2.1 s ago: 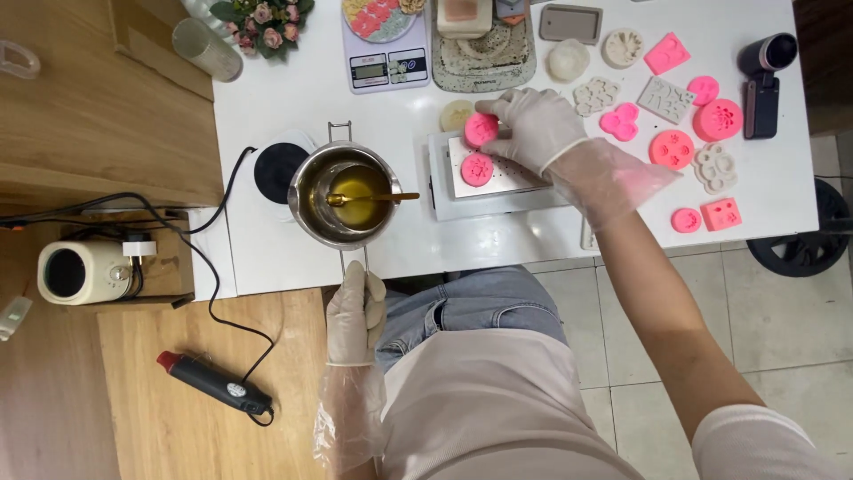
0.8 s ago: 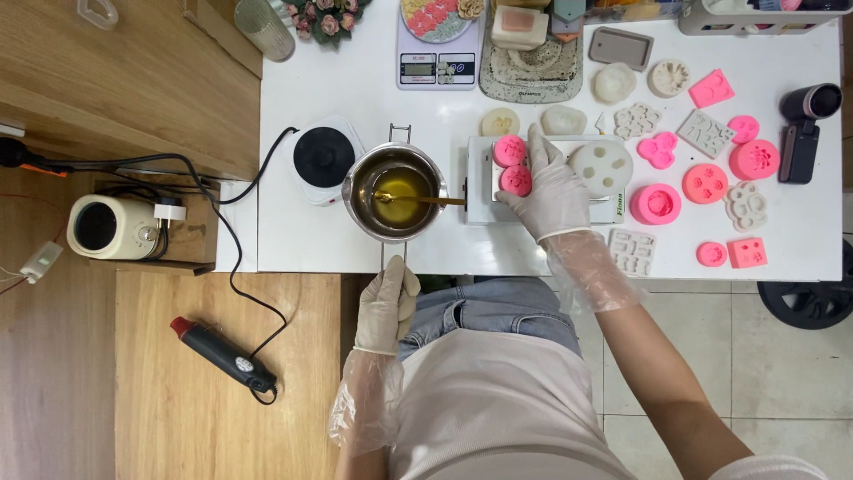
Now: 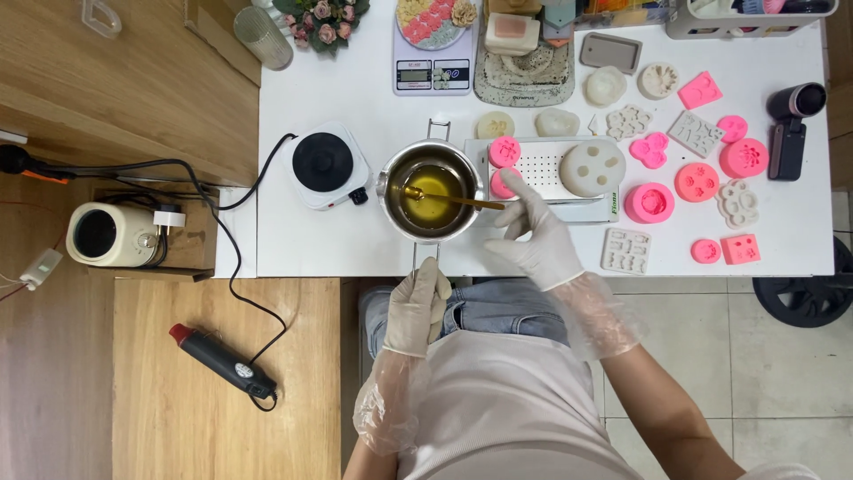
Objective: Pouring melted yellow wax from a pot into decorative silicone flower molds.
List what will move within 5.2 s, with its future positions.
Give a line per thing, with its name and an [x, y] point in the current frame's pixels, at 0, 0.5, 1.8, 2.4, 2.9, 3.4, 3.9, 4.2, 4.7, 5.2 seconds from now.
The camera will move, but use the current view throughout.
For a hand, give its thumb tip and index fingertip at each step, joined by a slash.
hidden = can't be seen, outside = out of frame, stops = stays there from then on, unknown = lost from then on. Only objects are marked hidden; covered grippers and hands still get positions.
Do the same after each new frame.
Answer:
steel melting pot: [431, 192] [466, 192] [463, 185] [474, 183] [461, 175] [459, 176] [468, 175] [477, 173] [475, 171] [463, 171]
long gold spoon: [456, 200] [477, 196] [527, 197] [542, 190] [575, 184] [567, 189] [542, 184] [535, 186] [547, 185] [574, 186]
left hand: [428, 262]/[440, 295] [460, 271]/[468, 303] [468, 265]/[473, 287] [475, 260]/[479, 283] [465, 248]/[470, 272] [464, 249]/[468, 272] [471, 251]/[473, 271] [477, 251]/[478, 264] [473, 249]/[474, 264] [465, 246]/[467, 266]
right hand: [490, 241]/[510, 175] [522, 198]/[511, 187] [569, 186]/[546, 195] [597, 176]/[563, 187] [630, 176]/[596, 182] [597, 195]/[579, 197] [593, 180]/[569, 184] [577, 177]/[551, 184] [600, 173]/[570, 182] [626, 180]/[599, 186]

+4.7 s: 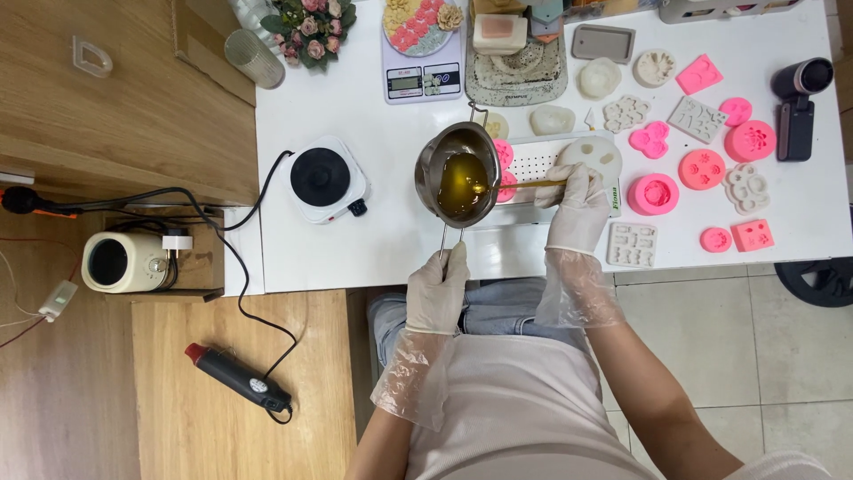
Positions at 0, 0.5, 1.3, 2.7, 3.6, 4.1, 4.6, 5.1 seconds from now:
steel melting pot: [458, 175] [448, 175] [450, 173] [441, 171] [448, 172] [466, 175] [458, 173] [453, 173]
long gold spoon: [522, 185] [548, 185] [543, 180] [549, 181] [520, 185] [517, 188] [545, 182] [549, 190]
right hand: [583, 166]/[555, 177] [610, 172]/[585, 179] [600, 174]/[578, 177] [613, 166]/[587, 174] [582, 171]/[559, 178] [572, 170]/[546, 181] [611, 165]/[583, 176] [600, 189]/[581, 192]

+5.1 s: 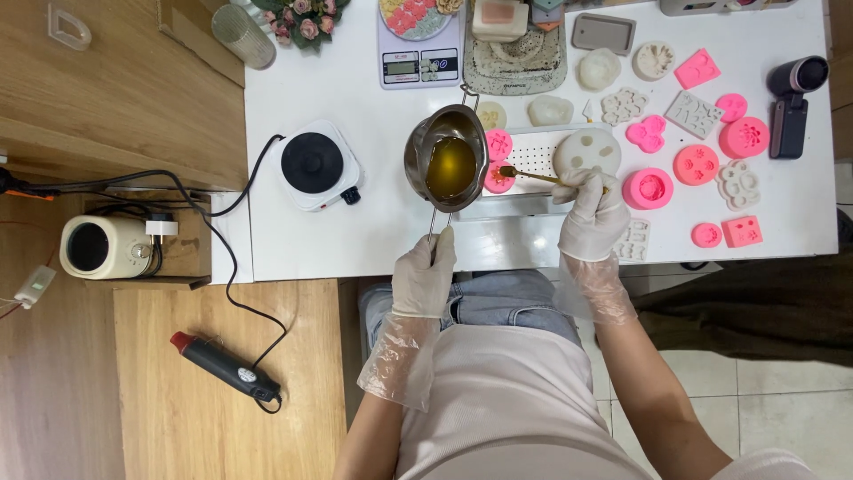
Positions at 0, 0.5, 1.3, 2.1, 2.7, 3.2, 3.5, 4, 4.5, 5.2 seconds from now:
steel melting pot: [446, 159] [448, 158] [457, 155] [435, 156] [445, 154] [470, 151] [465, 151] [443, 150] [443, 150] [461, 153]
long gold spoon: [544, 177] [539, 170] [514, 166] [538, 174] [530, 165] [519, 166] [526, 161] [543, 167] [532, 177] [520, 160]
left hand: [450, 235]/[448, 251] [452, 236]/[449, 253] [458, 235]/[453, 246] [440, 234]/[439, 246] [448, 233]/[447, 249] [468, 234]/[460, 246] [464, 232]/[459, 245] [449, 227]/[445, 242] [448, 228]/[446, 240] [459, 233]/[454, 246]
right hand: [595, 177]/[576, 180] [596, 162]/[574, 168] [580, 147]/[555, 156] [590, 166]/[571, 172] [590, 158]/[569, 164] [581, 149]/[557, 156] [594, 143]/[568, 151] [610, 147]/[581, 159] [570, 177]/[559, 181] [586, 143]/[561, 152]

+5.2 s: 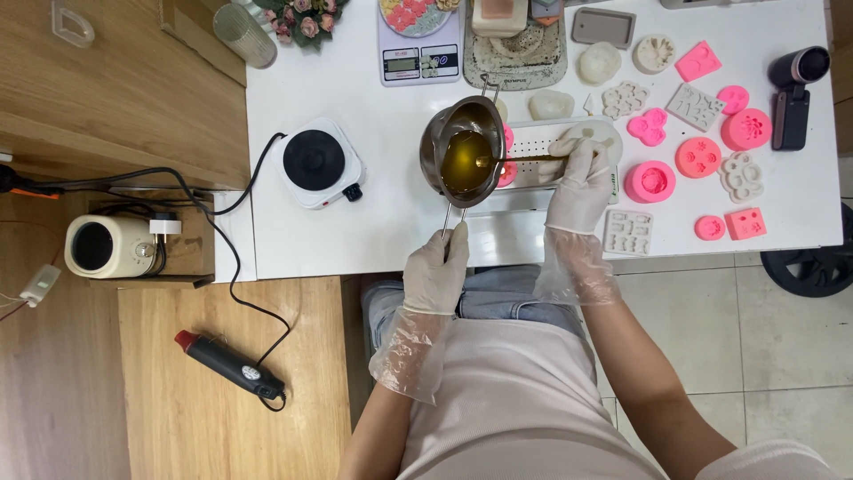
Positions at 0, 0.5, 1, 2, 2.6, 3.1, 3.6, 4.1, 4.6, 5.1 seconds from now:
steel melting pot: [464, 151] [465, 152] [446, 151] [439, 149] [442, 144] [456, 137] [468, 123] [454, 124] stops
long gold spoon: [522, 159] [525, 161] [541, 160] [539, 169] [522, 141] [509, 140] [520, 130] [539, 128] [540, 134] [535, 146]
left hand: [462, 230]/[457, 244] [464, 232]/[457, 245] [450, 228]/[447, 239] [445, 225]/[444, 238] [446, 223]/[443, 238] [457, 217]/[450, 232] [464, 205]/[456, 222] [456, 201]/[453, 219] stops
right hand: [588, 142]/[563, 151] [588, 139]/[560, 152] [609, 142]/[582, 146] [584, 164]/[569, 170] [591, 122]/[568, 133] [564, 115]/[540, 128] [581, 104]/[553, 118] [604, 104]/[579, 118] [600, 110]/[574, 127] [563, 141]/[558, 149]

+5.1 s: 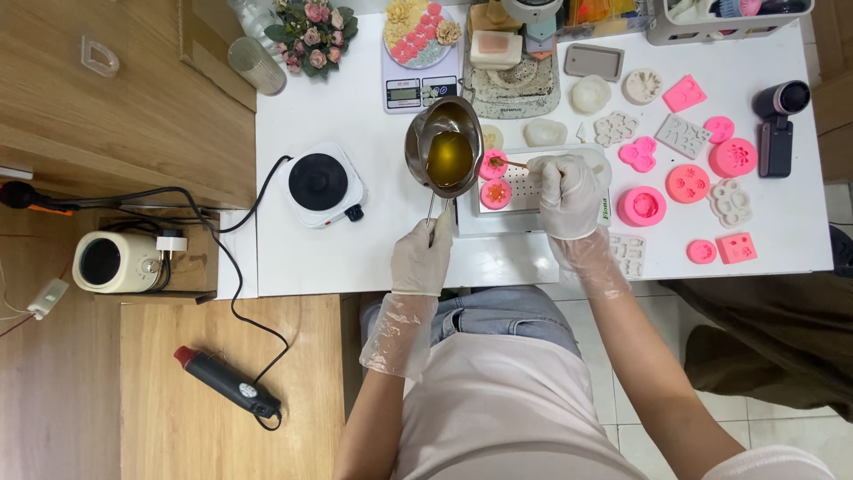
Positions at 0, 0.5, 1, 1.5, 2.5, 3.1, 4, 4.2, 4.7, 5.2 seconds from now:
steel melting pot: [445, 147] [454, 145] [462, 142] [447, 141] [454, 150] [469, 150] [437, 144] [436, 143] [442, 143] [462, 146]
long gold spoon: [525, 165] [509, 148] [508, 148] [534, 150] [532, 160] [513, 158] [539, 158] [539, 160] [536, 161] [514, 153]
right hand: [551, 161]/[546, 168] [561, 128]/[541, 138] [558, 125]/[537, 136] [594, 129]/[571, 142] [574, 150]/[558, 158] [567, 136]/[545, 147] [599, 138]/[576, 152] [591, 145]/[571, 157] [573, 155]/[562, 163] [569, 137]/[550, 148]

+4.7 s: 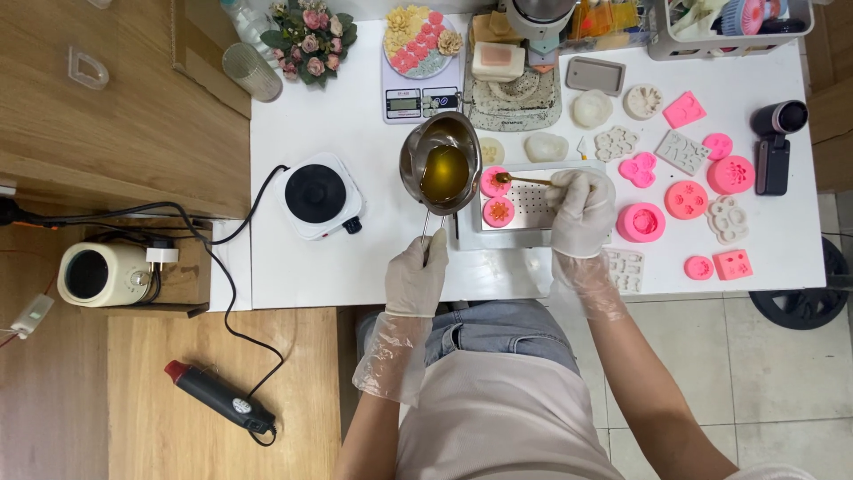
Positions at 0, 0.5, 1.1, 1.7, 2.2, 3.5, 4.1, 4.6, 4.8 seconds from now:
steel melting pot: [441, 163] [462, 165] [457, 170] [431, 168] [441, 168] [451, 167] [428, 167] [431, 166] [438, 164]
long gold spoon: [537, 181] [514, 172] [525, 174] [535, 180] [530, 185] [527, 173] [529, 180] [527, 178] [532, 168]
right hand: [575, 177]/[563, 183] [570, 158]/[550, 168] [587, 155]/[561, 166] [590, 168]/[569, 177] [568, 180]/[557, 185] [589, 155]/[563, 165] [581, 167]/[560, 177] [577, 166]/[560, 174] [594, 152]/[572, 163]

